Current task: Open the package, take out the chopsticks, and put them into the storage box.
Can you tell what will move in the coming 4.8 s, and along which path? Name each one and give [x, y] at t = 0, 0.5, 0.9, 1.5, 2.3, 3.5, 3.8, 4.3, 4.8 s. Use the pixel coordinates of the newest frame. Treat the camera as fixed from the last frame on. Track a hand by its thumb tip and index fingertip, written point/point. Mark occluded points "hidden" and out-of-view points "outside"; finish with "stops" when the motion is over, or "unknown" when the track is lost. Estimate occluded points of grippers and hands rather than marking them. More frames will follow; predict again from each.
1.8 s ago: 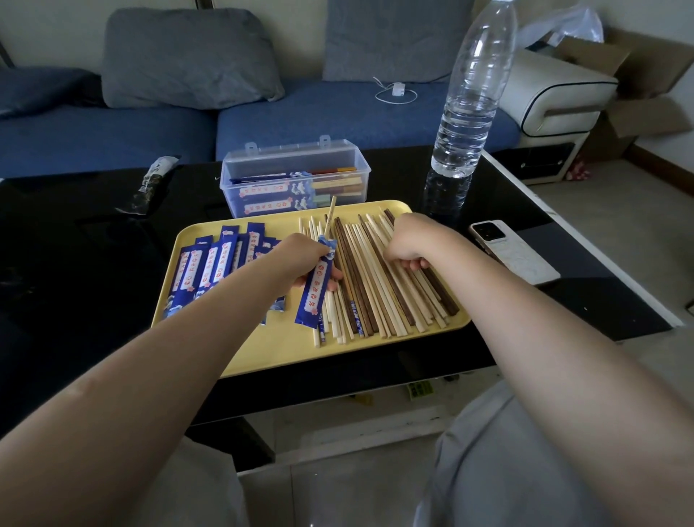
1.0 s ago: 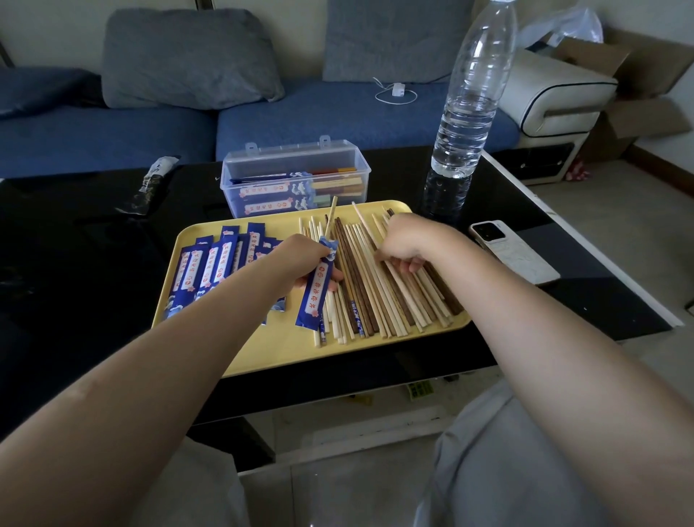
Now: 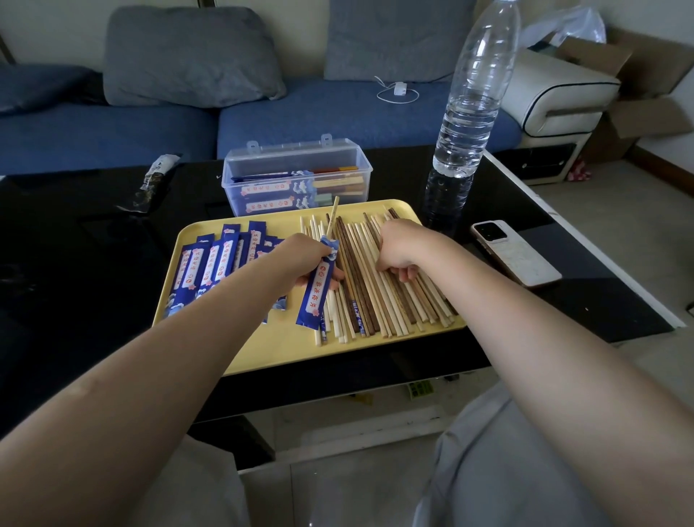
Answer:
blue paper chopstick sleeve: [317, 284] [317, 284] [316, 280] [309, 278] [314, 263] [303, 165] [274, 169] stops
light wooden chopstick: [326, 247] [327, 247] [324, 244] [333, 241] [336, 228] [337, 164] [306, 163] [308, 174] [308, 174]
light wooden chopstick: hidden [388, 274] [371, 240] [393, 175] [347, 217] [340, 162] [309, 161] [311, 174] [311, 174]
left hand: [331, 248]/[325, 255] [330, 249]/[324, 255] [328, 245]/[324, 253] [334, 243]/[335, 248] [335, 229]/[339, 238] [268, 211]/[255, 165] [272, 223]/[262, 180] [271, 236]/[261, 224] [270, 256]/[263, 227]
right hand: [382, 262]/[390, 264] [383, 259]/[391, 257] [366, 226]/[362, 219] [396, 170]/[381, 179] [344, 214]/[345, 224] [391, 158]/[388, 163] [352, 149]/[352, 156] [354, 161]/[355, 165] [351, 218]/[350, 222]

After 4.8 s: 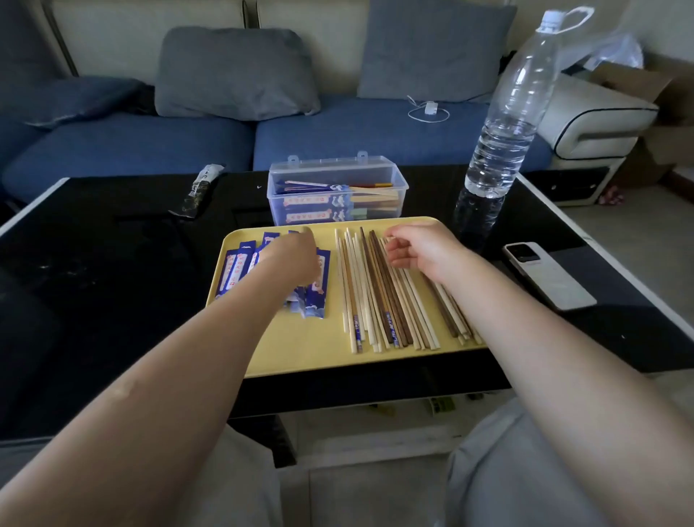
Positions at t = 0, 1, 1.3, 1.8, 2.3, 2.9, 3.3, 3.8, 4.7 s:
blue paper chopstick sleeve: hidden [359, 278] [356, 284] [353, 281] [345, 274] [345, 276] [349, 274] [360, 270] [373, 242]
light wooden chopstick: hidden hidden hidden [427, 283] [406, 213] [452, 190] [455, 195] [456, 188] [416, 225]
left hand: [309, 265]/[303, 237] [392, 272]/[376, 259] [386, 274]/[372, 270] [379, 276]/[367, 277] [368, 268]/[359, 270] [373, 275]/[368, 270] [379, 273]/[375, 269] [370, 233]/[369, 250] [390, 234]/[390, 227]
right hand: [388, 233]/[386, 237] [429, 270]/[440, 259] [418, 274]/[433, 278] [419, 272]/[430, 276] [410, 229]/[405, 214] [452, 186]/[435, 198] [455, 189]/[439, 199] [443, 193]/[436, 201] [400, 230]/[397, 224]

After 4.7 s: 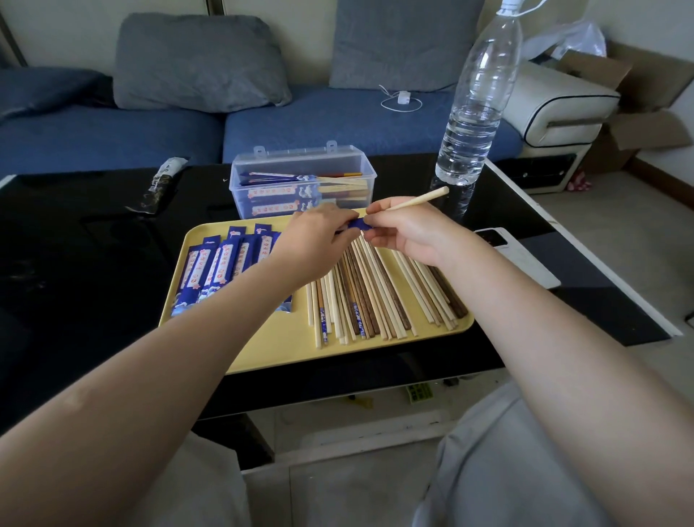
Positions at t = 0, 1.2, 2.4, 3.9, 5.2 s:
blue paper chopstick sleeve: [338, 231] [330, 260] [319, 284] [311, 281] [325, 270]
light wooden chopstick: [382, 213] [357, 222] [335, 249] [333, 249] [352, 234]
light wooden chopstick: hidden hidden [412, 275] [393, 217] [356, 228]
left hand: [355, 223]/[356, 216] [343, 232]/[350, 247] [328, 258]/[333, 265] [325, 253]/[331, 262] [350, 231]/[352, 246]
right hand: [365, 219]/[362, 213] [357, 203]/[347, 228] [404, 257]/[412, 246] [391, 216]/[384, 220] [351, 223]/[354, 228]

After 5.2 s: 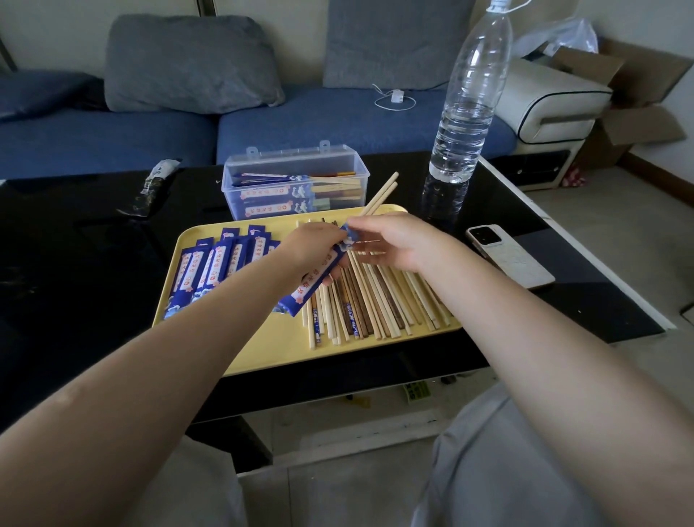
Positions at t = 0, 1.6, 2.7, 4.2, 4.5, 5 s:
blue paper chopstick sleeve: [319, 271] [275, 185] stops
blue paper chopstick sleeve: hidden hidden [298, 224] [282, 245] [275, 252] [289, 241]
light wooden chopstick: [346, 234] [306, 181] [307, 184] [307, 184] hidden hidden
light wooden chopstick: [349, 227] [305, 175] [309, 182] [309, 182] hidden hidden
light wooden chopstick: hidden hidden hidden [334, 274] [339, 223] [391, 155]
left hand: [343, 231]/[346, 246] [276, 232]/[264, 213] [296, 217]/[266, 182] [299, 244]/[281, 239] [302, 225]/[291, 225] [306, 242]/[305, 227]
right hand: [344, 223]/[348, 227] [356, 162]/[362, 161] [319, 225]/[320, 242] [324, 256]/[323, 247] [341, 223]/[333, 223] [390, 155]/[381, 161]

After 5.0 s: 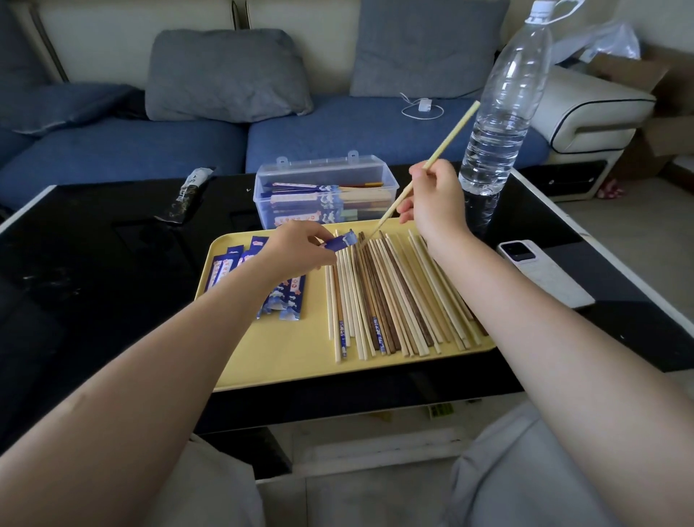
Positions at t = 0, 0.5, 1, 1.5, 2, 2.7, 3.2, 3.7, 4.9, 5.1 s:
blue paper chopstick sleeve: [318, 252] [323, 252] [328, 258] [309, 280] [305, 285] [295, 285] [299, 284] [309, 269] [316, 277] [312, 282]
light wooden chopstick: [424, 169] [421, 186] [359, 226] [324, 248] [322, 252] [316, 252] [317, 252] [326, 226] [342, 242] [346, 251]
light wooden chopstick: hidden hidden hidden [329, 292] [330, 295] [322, 291] [325, 291] [338, 264] [404, 223] [412, 216]
left hand: [334, 254]/[333, 239] [341, 251]/[340, 238] [344, 230]/[352, 239] [327, 253]/[320, 260] [325, 257]/[311, 263] [316, 258]/[312, 266] [315, 255]/[310, 263] [326, 237]/[317, 244] [337, 247]/[338, 248] [336, 256]/[337, 270]
right hand: [422, 170]/[413, 175] [417, 183]/[412, 187] [371, 208]/[360, 220] [343, 282]/[341, 279] [333, 288]/[330, 276] [311, 293]/[327, 291] [314, 294]/[330, 295] [323, 259]/[345, 261] [423, 205]/[410, 205] [433, 205]/[424, 202]

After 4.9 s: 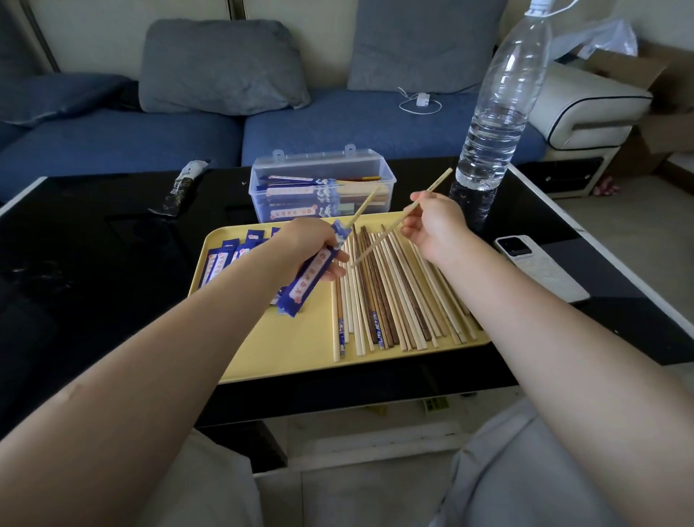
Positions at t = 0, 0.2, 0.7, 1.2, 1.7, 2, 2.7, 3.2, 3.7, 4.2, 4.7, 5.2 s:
blue paper chopstick sleeve: [312, 271] [308, 276] [309, 271] [312, 271] [320, 266] [319, 269] [322, 181] [298, 181] stops
blue paper chopstick sleeve: hidden hidden hidden hidden hidden hidden hidden hidden [293, 283] [292, 287] [314, 234] [332, 237]
light wooden chopstick: [338, 236] [343, 244] [345, 245] [346, 244] [348, 239] [348, 239] [358, 179] [332, 175] [332, 186] stops
light wooden chopstick: [401, 217] [409, 210] [412, 210] [403, 213] [360, 229] [351, 237] [361, 176] [335, 173] [335, 184] stops
left hand: [333, 241]/[334, 241] [333, 249]/[333, 264] [329, 252]/[328, 263] [336, 244]/[337, 258] [340, 234]/[345, 250] [339, 240]/[343, 251] [296, 196]/[280, 164] [294, 229]/[283, 187] [302, 250]/[293, 241] [300, 273]/[295, 253] [304, 223]/[309, 234] [347, 237]/[334, 229]
right hand: [420, 199]/[408, 199] [430, 199]/[422, 196] [434, 195]/[427, 195] [422, 199]/[415, 199] [374, 217]/[375, 214] [355, 231]/[363, 218] [412, 166]/[409, 170] [376, 160]/[378, 162] [376, 192]/[373, 190] [349, 240]/[343, 246] [321, 243]/[326, 239] [343, 224]/[343, 232]

